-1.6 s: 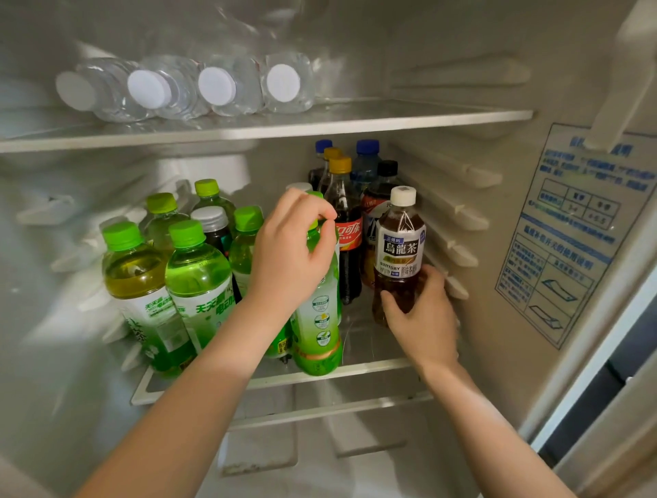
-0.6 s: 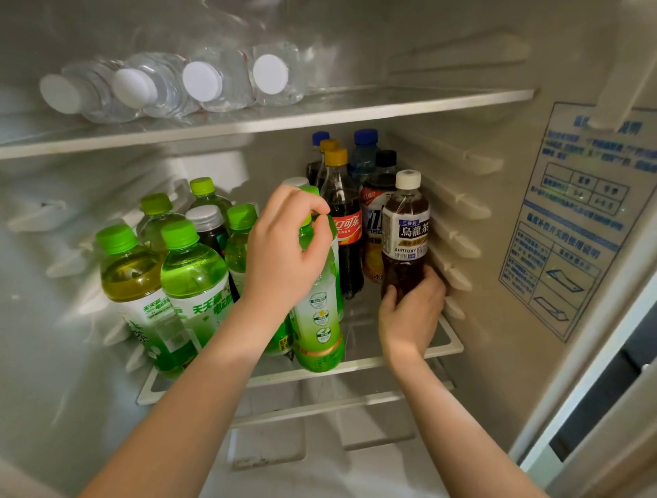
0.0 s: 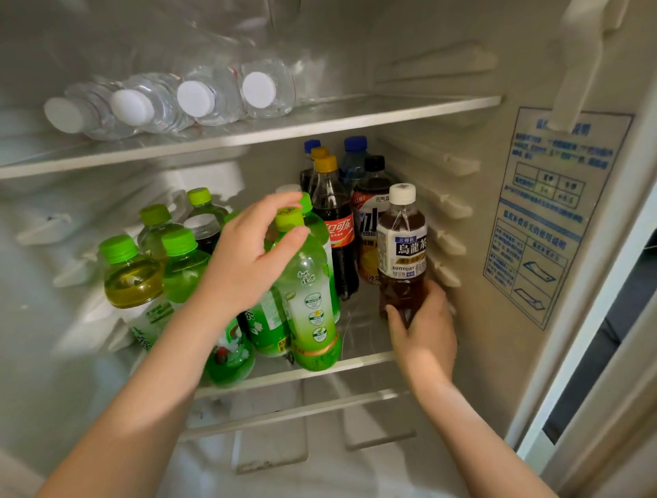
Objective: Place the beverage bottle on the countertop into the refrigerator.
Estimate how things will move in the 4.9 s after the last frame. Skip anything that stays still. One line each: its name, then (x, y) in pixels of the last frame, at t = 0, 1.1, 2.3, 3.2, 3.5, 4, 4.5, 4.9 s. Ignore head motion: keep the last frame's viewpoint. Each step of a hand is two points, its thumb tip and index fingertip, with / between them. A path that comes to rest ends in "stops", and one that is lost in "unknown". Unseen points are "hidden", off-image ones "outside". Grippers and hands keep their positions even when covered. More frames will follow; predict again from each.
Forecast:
brown oolong tea bottle with white cap: (402, 254) (428, 273) (416, 263) (416, 263) (410, 265) (415, 263) (416, 262) (418, 256)
green tea bottle with lime cap and pale green label: (308, 293) (365, 273) (385, 220) (390, 223) (387, 222) (387, 221) (384, 225) (383, 217)
left hand: (305, 223)/(308, 188) (384, 204)/(377, 179) (380, 244)/(376, 238) (376, 252)/(413, 244) (374, 256)/(403, 244) (393, 255)/(377, 234) (391, 265)/(374, 233) (357, 287)/(351, 252)
right hand: (390, 305)/(421, 278) (406, 323)/(436, 286) (414, 337)/(440, 301) (414, 340)/(428, 291) (402, 319)/(434, 284) (402, 317)/(436, 296) (400, 317)/(435, 296) (417, 330)/(446, 299)

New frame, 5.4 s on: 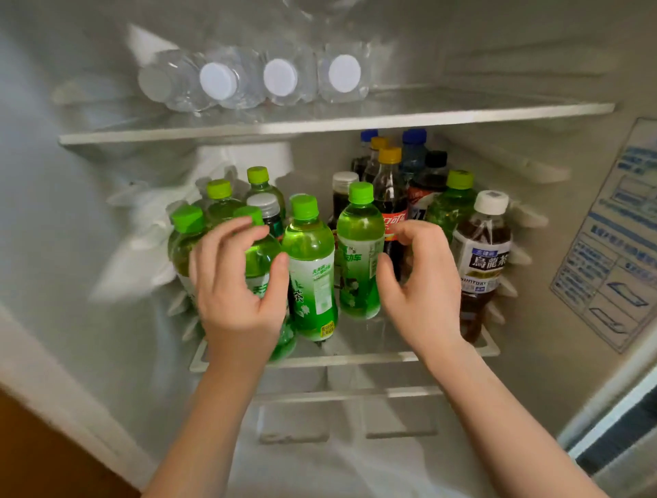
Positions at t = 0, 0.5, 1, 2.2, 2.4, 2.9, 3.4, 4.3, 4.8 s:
green tea bottle with green cap and white-green label: (360, 252) (360, 252) (357, 258) (364, 260) (364, 257) (371, 260) stops
dark tea bottle with silver cap: (342, 205) (342, 205) (342, 205) (285, 186) (270, 187) (258, 183) stops
iced green tea bottle with yellow-green label: (263, 191) (263, 191) (263, 191) (263, 191) (263, 191) (263, 191) (261, 186) (306, 190) (319, 186)
left hand: (277, 253)/(263, 232) (283, 235)/(263, 206) (319, 191)/(324, 172) (291, 182)/(299, 176) (271, 183)/(283, 178) (307, 163)/(303, 157) (268, 189)/(274, 174) (318, 172)/(319, 162) (329, 168)/(330, 155)
right hand: (384, 254)/(392, 228) (348, 208)/(369, 170) (351, 208)/(359, 180) (357, 210)/(372, 182) (348, 204)/(369, 179) (364, 211)/(382, 182) stops

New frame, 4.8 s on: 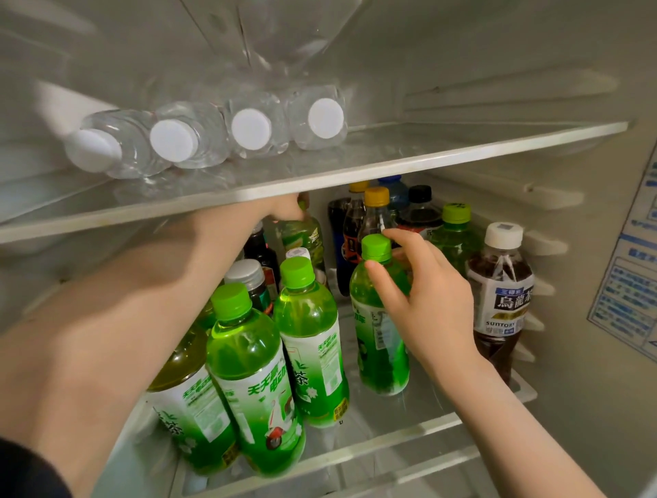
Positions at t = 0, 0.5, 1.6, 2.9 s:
iced green tea bottle with yellow-green label: (300, 238) (306, 236) (313, 239) (314, 240)
left hand: (307, 217)/(305, 202) (310, 222)/(302, 208) (318, 227)/(298, 218) (305, 217)/(289, 197)

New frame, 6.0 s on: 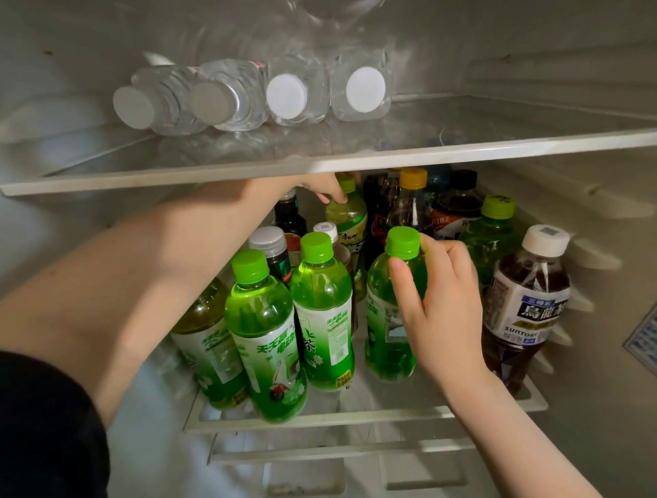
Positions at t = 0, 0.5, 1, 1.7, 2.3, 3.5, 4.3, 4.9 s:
green tea bottle with green cap and white-green label: (393, 306) (392, 304) (394, 309) (505, 410) (529, 455) (525, 447) (475, 417) (380, 366)
yellow and red energy drink bottle: (335, 253) (335, 253) (343, 263) (383, 317) (445, 349) (427, 316) stops
right hand: (395, 258)/(405, 236) (395, 256)/(402, 235) (400, 262)/(406, 239) (576, 394)/(601, 346) (591, 429)/(608, 385) (582, 413)/(586, 371) (518, 373)/(511, 329) (385, 296)/(380, 262)

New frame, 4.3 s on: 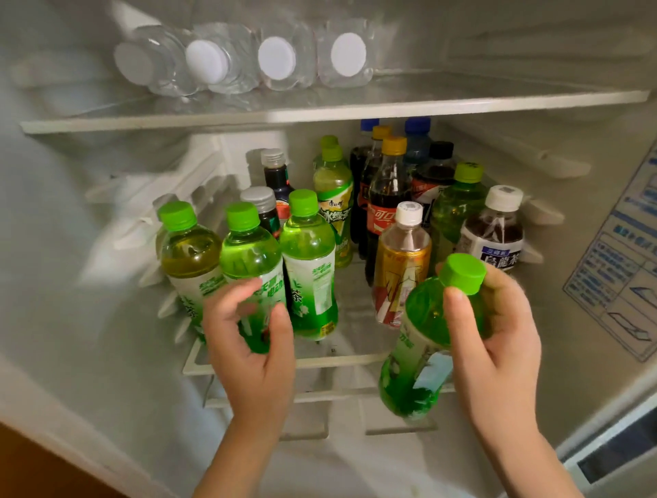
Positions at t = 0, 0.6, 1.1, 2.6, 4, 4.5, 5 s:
green tea bottle with green cap and white-green label: (429, 339) (352, 296) (340, 282) (275, 269) (247, 275) (249, 269) (250, 269)
green tea bottle with green cap and white-green label: (256, 279) (254, 278) (255, 276) (202, 267) (194, 266) stops
dark tea bottle with silver cap: (265, 216) (265, 216) (265, 216) (265, 216) (265, 216) (247, 199) (290, 187)
left hand: (277, 300)/(260, 279) (287, 313)/(225, 271) (285, 310)/(226, 276) (309, 319)/(205, 266) (278, 298)/(207, 259) (277, 298)/(210, 260) (277, 299)/(213, 259)
right hand: (459, 293)/(457, 261) (355, 231)/(353, 207) (331, 222)/(342, 202) (288, 198)/(286, 199) (258, 156)/(252, 148) (239, 183)/(242, 169) (269, 134)/(285, 122)

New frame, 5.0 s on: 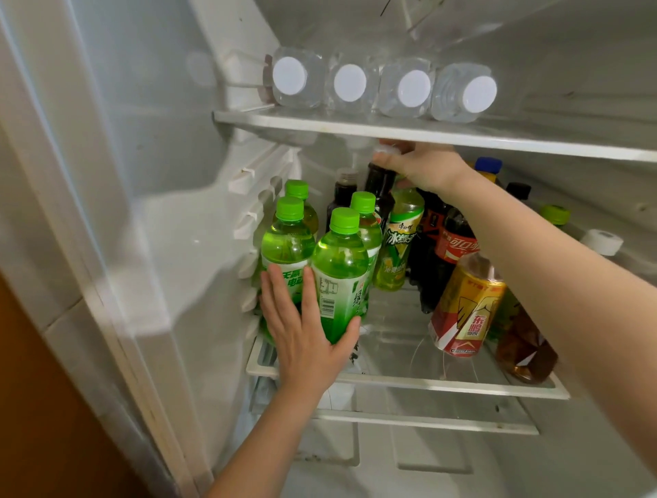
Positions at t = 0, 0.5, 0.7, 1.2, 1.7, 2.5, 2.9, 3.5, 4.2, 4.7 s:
dark tea bottle with silver cap: (378, 205) (404, 267) (412, 275) (420, 276) (421, 268) (415, 261) (416, 260) (418, 259) (411, 259) (411, 259)
right hand: (370, 155)/(380, 146) (399, 201)/(407, 191) (399, 209)/(422, 203) (407, 227)/(427, 203) (404, 215)/(424, 203) (402, 212)/(424, 204) (400, 211)/(432, 207) (399, 214)/(430, 207) (338, 194)/(340, 170) (355, 187)/(364, 178)

